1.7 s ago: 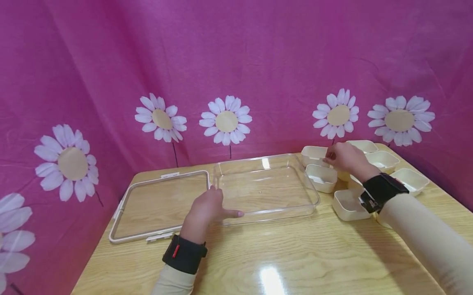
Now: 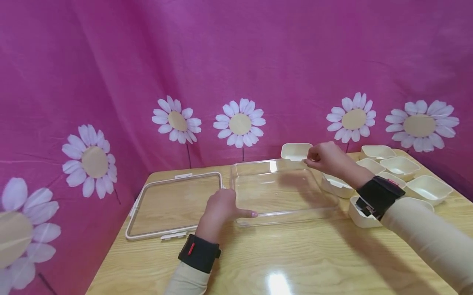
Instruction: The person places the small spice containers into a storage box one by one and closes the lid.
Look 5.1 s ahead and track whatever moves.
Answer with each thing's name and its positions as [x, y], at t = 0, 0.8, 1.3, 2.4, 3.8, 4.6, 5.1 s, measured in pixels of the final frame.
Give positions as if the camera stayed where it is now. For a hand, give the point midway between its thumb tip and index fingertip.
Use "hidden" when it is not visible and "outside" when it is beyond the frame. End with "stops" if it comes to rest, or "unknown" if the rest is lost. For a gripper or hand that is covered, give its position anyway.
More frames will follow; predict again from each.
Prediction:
small cream spice container: [296, 155] [276, 161] [265, 163] [254, 172] [253, 175] [248, 176] [245, 175]
right hand: [307, 163] [288, 168] [277, 170] [267, 175] [268, 175] [264, 174] [261, 174]

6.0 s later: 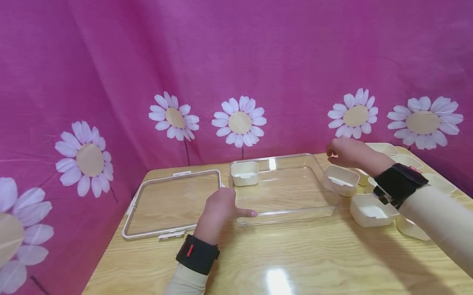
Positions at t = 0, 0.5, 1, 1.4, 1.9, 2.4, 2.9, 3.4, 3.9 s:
small cream spice container: [342, 180] [341, 180] [340, 179] [340, 178] [343, 166] [339, 150] [320, 150] [301, 147] [292, 162]
right hand: [328, 159] [344, 178] [344, 181] [345, 181] [348, 171] [343, 157] [326, 156] [307, 154] [299, 168]

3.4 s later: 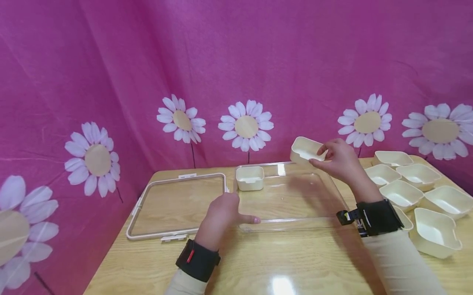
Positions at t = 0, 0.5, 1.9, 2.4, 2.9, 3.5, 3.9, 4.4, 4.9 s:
small cream spice container: [307, 153] [298, 168] [296, 180] [293, 178] [288, 175] [282, 175] [280, 175] stops
right hand: [315, 160] [306, 175] [311, 182] [308, 182] [302, 181] [296, 182] [292, 182] stops

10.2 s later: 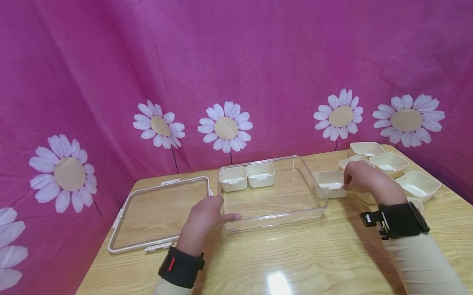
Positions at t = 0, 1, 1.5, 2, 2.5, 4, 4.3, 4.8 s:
small cream spice container: [330, 184] [324, 163] [314, 159] [299, 155] [290, 159] [286, 174] stops
right hand: [343, 185] [336, 167] [326, 164] [311, 158] [302, 163] [298, 174] [298, 175] [300, 178]

